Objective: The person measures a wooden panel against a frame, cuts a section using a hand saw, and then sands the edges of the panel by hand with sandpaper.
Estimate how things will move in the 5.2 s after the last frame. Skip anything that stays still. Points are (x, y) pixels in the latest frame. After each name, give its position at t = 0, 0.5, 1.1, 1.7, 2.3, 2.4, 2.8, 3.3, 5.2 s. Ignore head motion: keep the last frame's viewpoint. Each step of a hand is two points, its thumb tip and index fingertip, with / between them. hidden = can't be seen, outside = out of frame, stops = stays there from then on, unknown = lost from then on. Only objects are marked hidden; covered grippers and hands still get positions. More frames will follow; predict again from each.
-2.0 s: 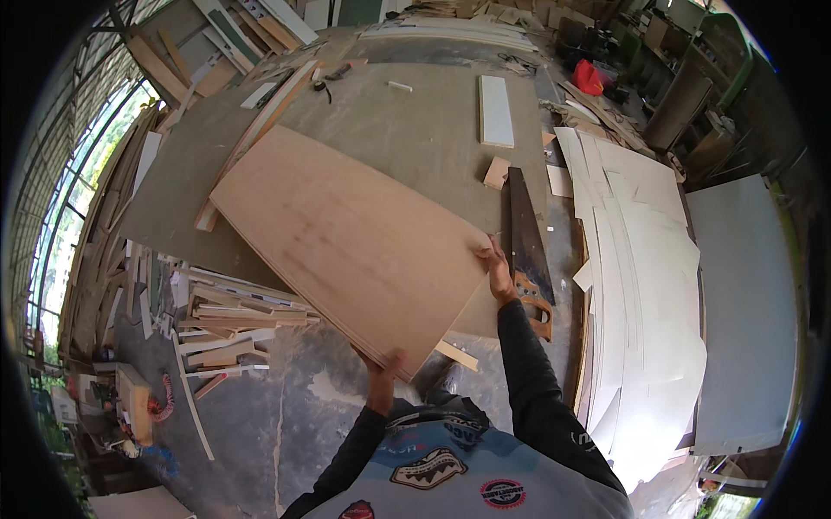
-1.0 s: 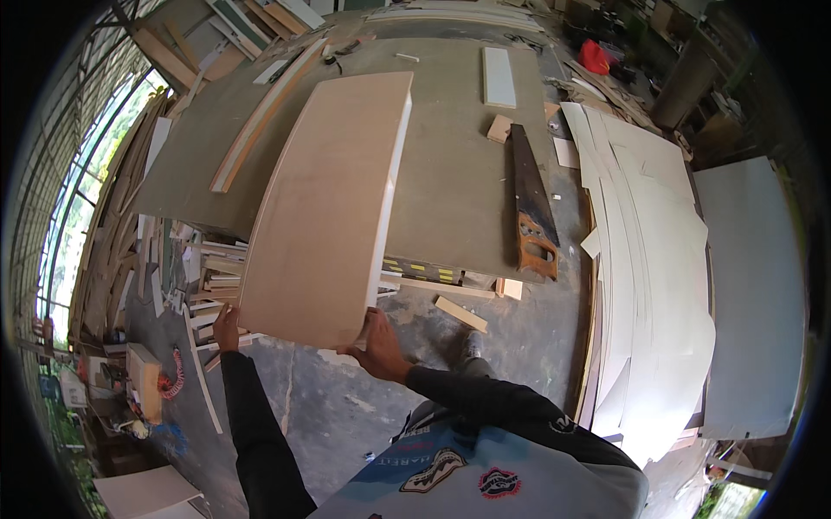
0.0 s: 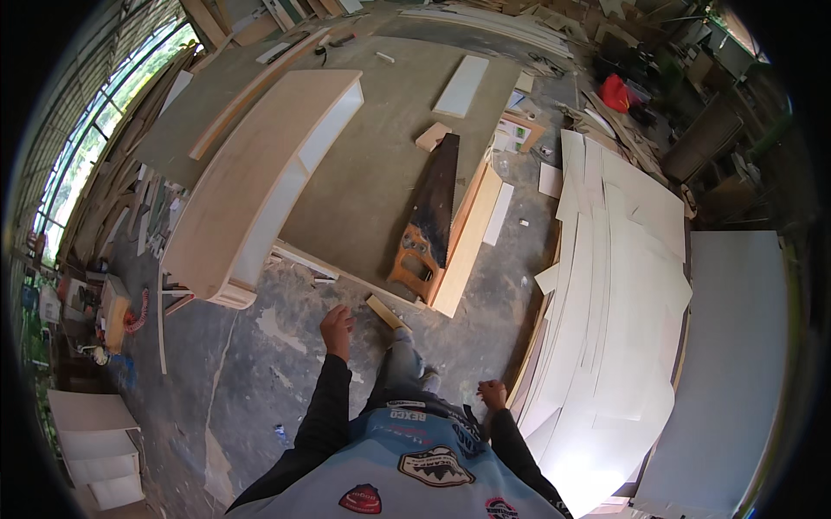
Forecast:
hand saw with wooden handle: (431, 218) (431, 218) (440, 187) (500, 141) (458, 277) (451, 298) (403, 384) (289, 447) (111, 399)
left hand: (342, 310)/(340, 306) (419, 284)/(375, 262) (432, 268)/(402, 270) (504, 208)/(481, 221) (504, 334)/(495, 350) (493, 359)/(487, 376) (460, 420)/(454, 433) (344, 456)/(337, 464) (109, 402)/(112, 403)
right hand: (477, 382)/(477, 386) (509, 357)/(511, 360) (542, 304)/(544, 309) (512, 151)/(501, 155) (478, 278)/(475, 285) (469, 302)/(467, 307) (424, 385)/(424, 384) (304, 439)/(306, 436) (188, 304)/(193, 304)

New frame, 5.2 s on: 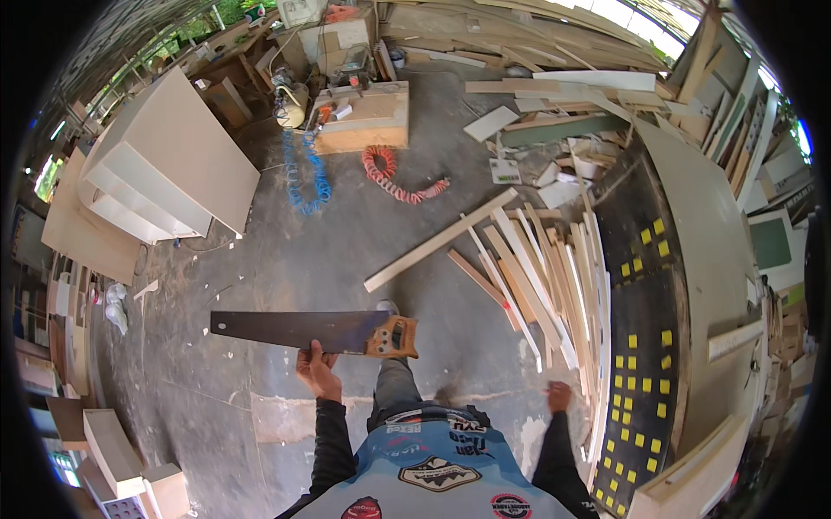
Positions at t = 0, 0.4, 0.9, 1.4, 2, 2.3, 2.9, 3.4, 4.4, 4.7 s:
hand saw with wooden handle: (318, 332) (344, 232) (380, 155) (399, 134) (383, 135) stops
left hand: (314, 340)/(315, 344) (324, 231)/(324, 230) (367, 155)/(370, 158) (363, 186)/(347, 185) (342, 177)/(330, 175) (339, 178)/(327, 177) (334, 186)/(338, 183) (375, 182)/(377, 181) (500, 405)/(508, 400) (488, 491)/(492, 487)
right hand: (551, 386)/(552, 391) (439, 237)/(432, 244) (453, 178)/(444, 186) (446, 150)/(444, 165) (419, 146)/(419, 159) (405, 146)/(413, 151) (337, 226)/(340, 242) (351, 247)/(351, 257) (342, 411)/(343, 405) (347, 439)/(344, 436)

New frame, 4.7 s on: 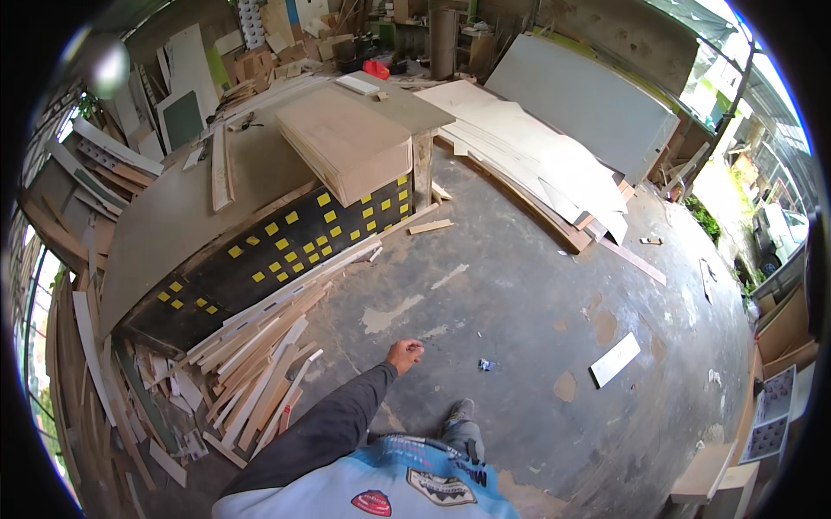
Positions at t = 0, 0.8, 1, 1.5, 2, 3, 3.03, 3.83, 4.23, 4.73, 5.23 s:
plywood shelf unit with rounded corner: (344, 139) (344, 139) (331, 157) (327, 153) (329, 150) (337, 139) (337, 141) (341, 143) (342, 143) (336, 144) (334, 139)
wooden sanding block with sandpaper: (380, 96) (380, 96) (380, 96) (380, 96) (380, 96) (304, 119) (299, 123) (337, 188) (295, 152) (332, 196) (297, 184)
left hand: (421, 351)/(419, 347) (313, 203)/(312, 208) (299, 215)/(299, 220) (290, 241)/(291, 248) (315, 254)/(306, 258) (377, 204)/(361, 212) (377, 205)/(362, 211) (371, 179)/(356, 195) (365, 180)/(349, 195) (358, 185)/(342, 197) (347, 189)/(333, 202)
right hand: (477, 474)/(478, 477) (533, 316)/(530, 321) (528, 298)/(528, 302) (511, 185)/(510, 188) (407, 118)/(411, 116) (306, 129)/(299, 126) (301, 132)/(294, 130) (347, 191)/(334, 196) (302, 165)/(294, 164) (336, 191)/(325, 197) (311, 191)/(300, 193)

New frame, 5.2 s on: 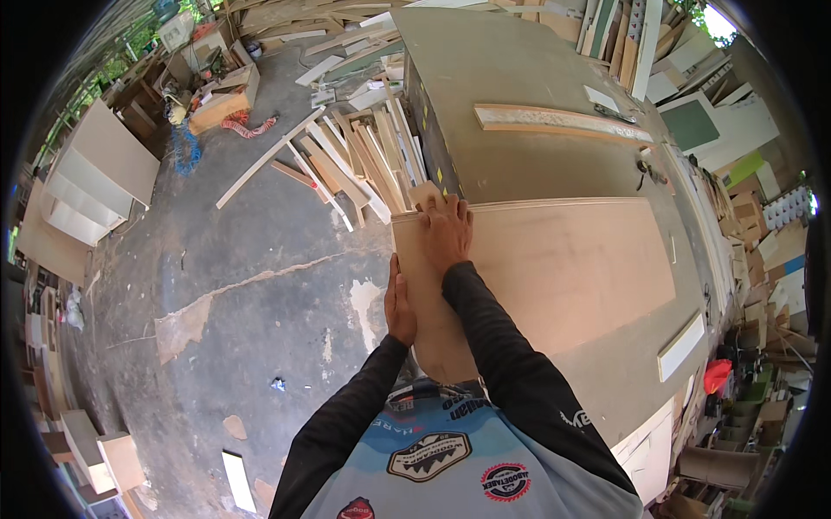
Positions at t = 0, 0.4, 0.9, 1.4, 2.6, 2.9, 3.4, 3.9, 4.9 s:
plywood shelf unit with rounded corner: (543, 279) (540, 276) (544, 271) (545, 273) (542, 264) (542, 263) (543, 271) (537, 269) (525, 260)
wooden sanding block with sandpaper: (427, 200) (443, 195) (590, 203) (638, 204) (643, 224) (633, 201) (635, 300) (658, 304) (573, 332)
left hand: (400, 276)/(401, 256) (403, 276)/(388, 254) (417, 260)/(406, 230) (459, 246)/(452, 217) (453, 240)/(439, 213) (453, 240)/(436, 211) (452, 232)/(443, 203) (451, 224)/(440, 196) (434, 224)/(423, 195)
right hand: (422, 223)/(430, 208) (438, 218)/(442, 203) (579, 214)/(583, 206) (632, 209)/(635, 204) (642, 226)/(639, 226) (632, 202)/(628, 202) (627, 317)/(639, 304) (652, 308)/(659, 306) (577, 338)/(591, 333)

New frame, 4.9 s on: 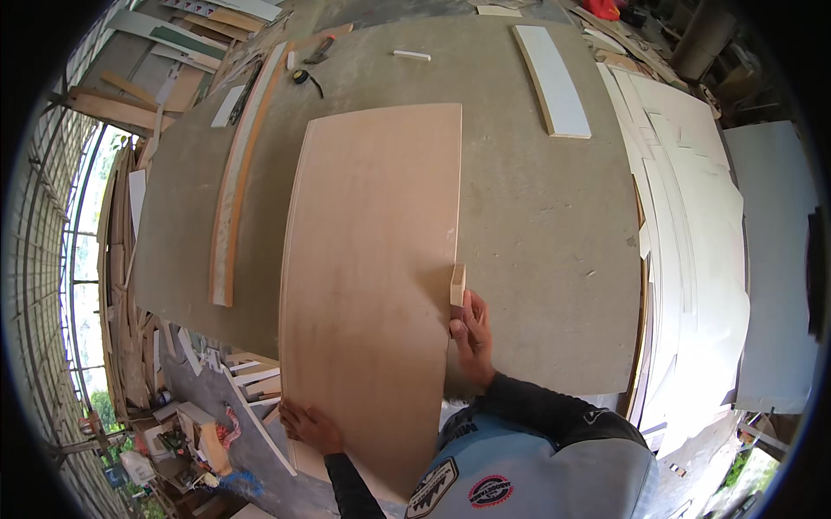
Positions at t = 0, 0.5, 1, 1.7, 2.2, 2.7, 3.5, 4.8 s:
plywood shelf unit with rounded corner: (370, 288) (366, 294) (368, 324) (362, 325) (361, 316) (357, 309) (359, 316) (369, 357)
wooden sanding block with sandpaper: (457, 291) (456, 258) (455, 340) (438, 418) (431, 448) (429, 442) (431, 435) (488, 428)
left hand: (305, 404)/(282, 399) (306, 395)/(280, 389) (298, 417)/(277, 402) (293, 410)/(275, 399) (289, 413)/(272, 400) (285, 413)/(268, 401) (286, 416)/(268, 405) (327, 438)/(305, 434)
right hand: (460, 306)/(464, 278) (453, 292)/(458, 266) (452, 371)/(457, 345) (435, 439)/(441, 419) (439, 460)/(432, 443) (428, 463)/(430, 451) (436, 455)/(433, 441) (493, 443)/(493, 424)

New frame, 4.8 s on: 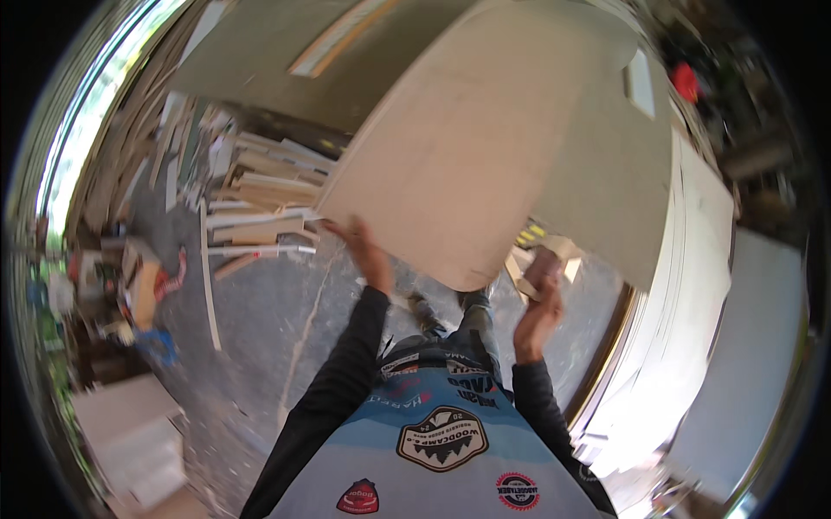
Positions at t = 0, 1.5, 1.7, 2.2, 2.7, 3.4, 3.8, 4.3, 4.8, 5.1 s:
plywood shelf unit with rounded corner: (470, 143) (458, 155) (460, 145) (453, 152) (455, 147) (461, 142) (450, 146) stops
wooden sanding block with sandpaper: (547, 266) (313, 217) (391, 247) (327, 216) (318, 216) (400, 255) (327, 210) (329, 208) (322, 207) (340, 211)
left hand: (361, 220)/(322, 223) (334, 212)/(306, 210) (415, 248)/(381, 245) (345, 215)/(322, 213) (334, 214)/(310, 212) (416, 265)/(391, 255) (360, 220)/(337, 213) (347, 215)/(333, 212) (347, 212)/(327, 202) (359, 213)/(339, 205)
right hand: (550, 282)/(548, 268) (395, 144)/(389, 110) (402, 140)/(396, 106) (400, 142)/(394, 107) (397, 146)/(391, 110) (405, 141)/(400, 105) stops

